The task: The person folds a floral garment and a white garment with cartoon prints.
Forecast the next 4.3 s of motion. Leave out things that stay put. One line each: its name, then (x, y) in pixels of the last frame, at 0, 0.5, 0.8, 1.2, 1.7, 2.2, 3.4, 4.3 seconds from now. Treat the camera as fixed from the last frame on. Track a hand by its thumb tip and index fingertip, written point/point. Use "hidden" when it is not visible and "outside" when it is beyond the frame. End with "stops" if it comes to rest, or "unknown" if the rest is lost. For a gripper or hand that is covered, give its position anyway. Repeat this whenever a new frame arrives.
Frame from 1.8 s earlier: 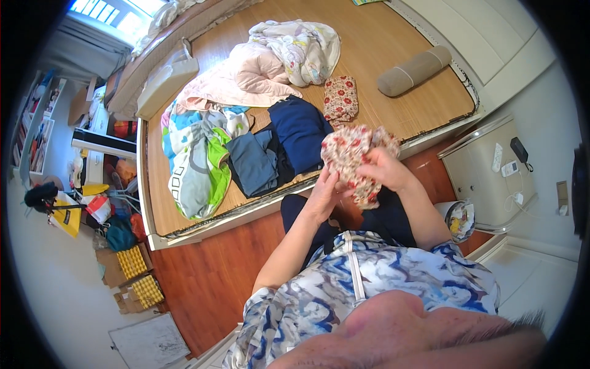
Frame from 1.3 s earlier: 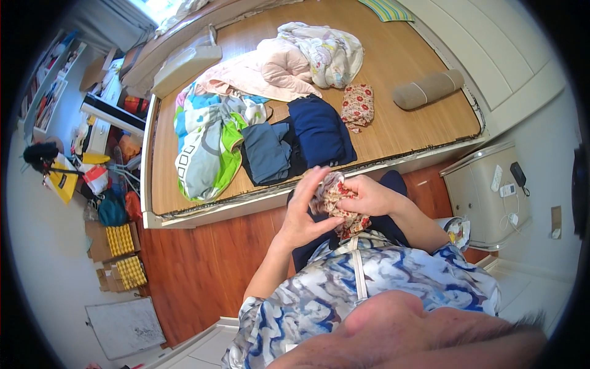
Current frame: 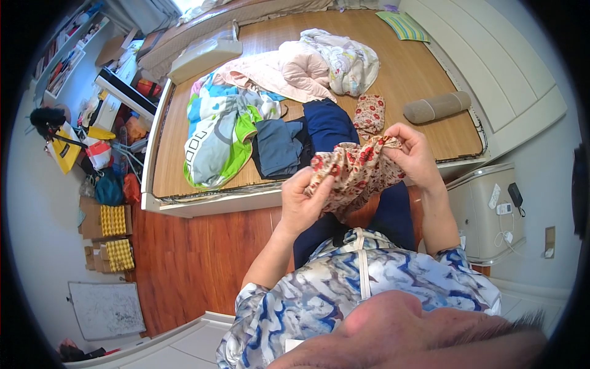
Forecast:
red floral garment: (355, 173) (368, 197) (366, 197) (361, 201) (359, 198) (356, 198) (355, 159) (350, 176)
left hand: (330, 179)/(329, 176) (369, 206)/(368, 164) (364, 197)/(360, 187) (358, 199)/(352, 199) (341, 198)/(332, 197) (324, 189)/(314, 190) (294, 129)/(296, 124) (293, 163)/(297, 165)
right hand: (383, 152)/(381, 142) (376, 197)/(366, 190) (379, 188)/(372, 177) (378, 190)/(376, 184) (382, 183)/(387, 184) (390, 181)/(393, 181) (409, 126)/(418, 126) (395, 148)/(400, 145)

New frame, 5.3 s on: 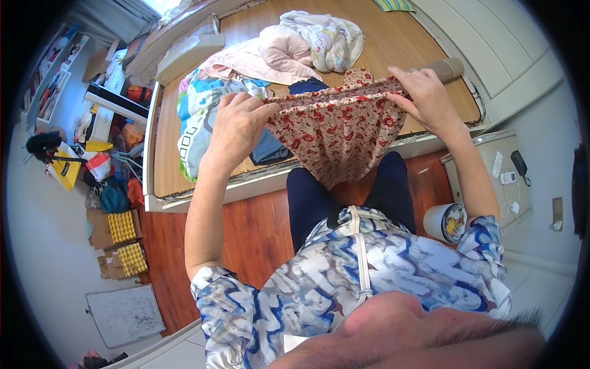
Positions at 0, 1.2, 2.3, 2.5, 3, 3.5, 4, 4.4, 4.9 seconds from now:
red floral garment: (338, 131) (337, 146) (346, 131) (347, 155) (318, 169) (323, 140) (329, 152) (321, 166) (317, 158)
left hand: (262, 116)/(273, 108) (265, 130)/(280, 120) (252, 103)/(273, 92) (317, 151)/(331, 149) (308, 166)/(323, 163) (266, 141)/(285, 129) (297, 158)/(311, 144) (289, 154)/(305, 140) (277, 148)/(295, 136)
right hand: (393, 97)/(395, 83) (393, 129)/(403, 126) (432, 62)/(401, 46) (377, 78)/(363, 71) (379, 153)/(340, 151) (398, 100)/(365, 90) (404, 75)/(360, 76) (369, 141)/(348, 129) (358, 142)/(348, 122)

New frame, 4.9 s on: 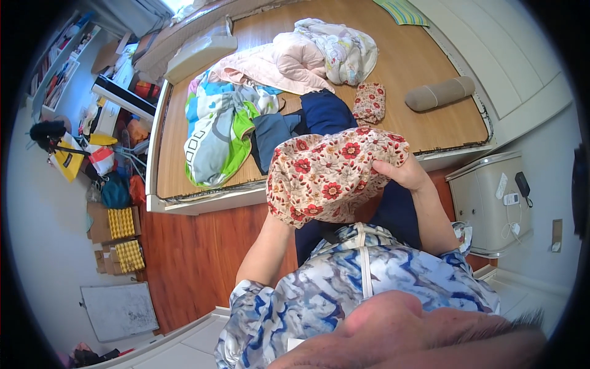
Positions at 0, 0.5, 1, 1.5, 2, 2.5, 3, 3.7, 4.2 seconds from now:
red floral garment: (332, 175) (327, 185) (337, 178) (364, 182) (341, 153) (343, 145) (359, 151) (364, 150) (365, 151)
left hand: (291, 161)/(310, 150) (289, 160)/(308, 148) (292, 160)/(315, 149) (300, 181)/(329, 185) (290, 143)/(296, 141) (285, 128)/(294, 123) (314, 151)/(313, 142) (306, 153)/(311, 144) (311, 158)/(314, 154)
right hand: (375, 164)/(366, 143) (375, 201)/(354, 173) (380, 185)/(364, 159) (378, 148)/(371, 143) (387, 128)/(377, 120) (389, 121)/(375, 113) (384, 132)/(376, 125) (392, 128)/(382, 122) (391, 127)/(381, 121)

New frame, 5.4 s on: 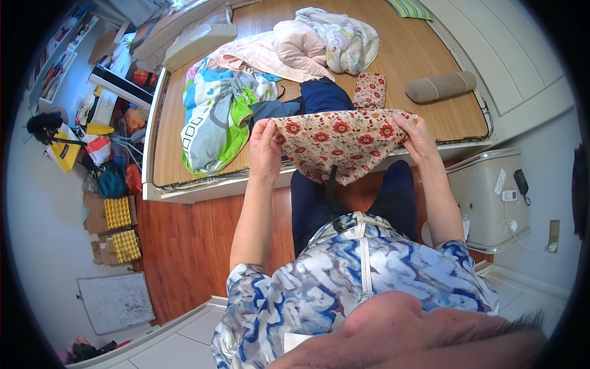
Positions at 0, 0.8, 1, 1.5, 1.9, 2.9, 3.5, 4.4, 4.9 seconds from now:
red floral garment: (341, 143) (339, 122) (336, 117) (346, 116) (335, 117) (327, 154) (341, 176) (344, 186) (340, 185)
left hand: (270, 122)/(273, 122) (274, 88)/(279, 90) (278, 73)/(282, 75) (300, 83)/(287, 61) (294, 88)/(293, 74) (306, 118)/(312, 122) (343, 131)/(350, 134) (354, 148)/(353, 135) (329, 178)/(330, 176)
right hand: (395, 117)/(388, 114) (388, 86)/(383, 73) (378, 75)/(377, 67) (373, 72)/(374, 66) (375, 76)/(377, 71) (386, 146)/(382, 145) (340, 154)/(333, 121) (334, 175)/(326, 173) (356, 164)/(346, 172)

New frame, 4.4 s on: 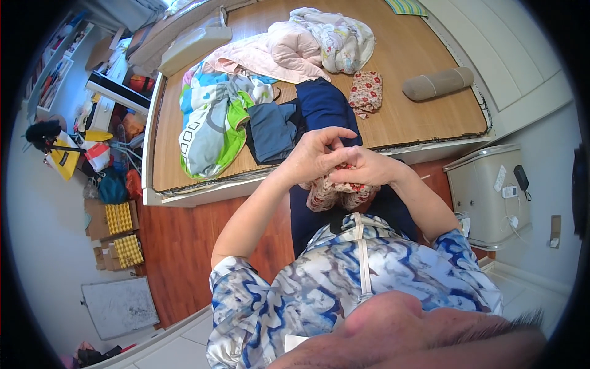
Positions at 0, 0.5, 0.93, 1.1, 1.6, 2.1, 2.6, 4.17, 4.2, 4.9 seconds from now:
red floral garment: (341, 189) (337, 187) (340, 198) (342, 172) (353, 144) (353, 153) (351, 155) (358, 155) (358, 156) (355, 228)
left hand: (350, 151)/(350, 137) (326, 181)/(327, 179) (360, 164)/(360, 163) (322, 127)/(326, 123) (304, 145)/(337, 152) (315, 149)/(337, 143) (303, 144)/(320, 134) (296, 159)/(297, 150) (295, 160)/(295, 152) (309, 224)/(329, 222)
right hand: (331, 178)/(323, 175) (353, 166)/(343, 175) (345, 183)/(331, 180) (360, 154)/(342, 152) (376, 127)/(353, 124) (374, 133)/(350, 127) (384, 126)/(363, 120) (415, 122)/(413, 130) (415, 123)/(413, 133) (395, 221)/(382, 214)

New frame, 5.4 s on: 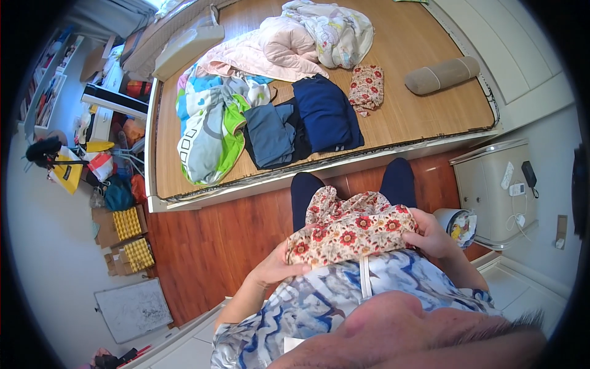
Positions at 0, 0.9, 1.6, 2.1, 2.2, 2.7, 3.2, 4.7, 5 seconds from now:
red floral garment: (348, 231) (349, 228) (349, 225) (346, 212) (346, 192) (340, 128) (356, 229) (345, 204) (347, 200)
left hand: (312, 273)/(317, 229) (315, 248)/(318, 233) (304, 255)/(323, 245) (307, 221)/(317, 223) (294, 191)/(307, 193) (264, 126)/(283, 130) (306, 217)/(322, 222) (322, 186)/(330, 181) (337, 163)/(346, 167)
right hand: (404, 237)/(393, 217) (394, 238)/(391, 215) (403, 252)/(383, 229) (385, 205)/(378, 203) (384, 174)/(377, 172) (398, 105)/(389, 107) (400, 205)/(391, 210) (362, 192)/(352, 199) (351, 210)/(341, 192)

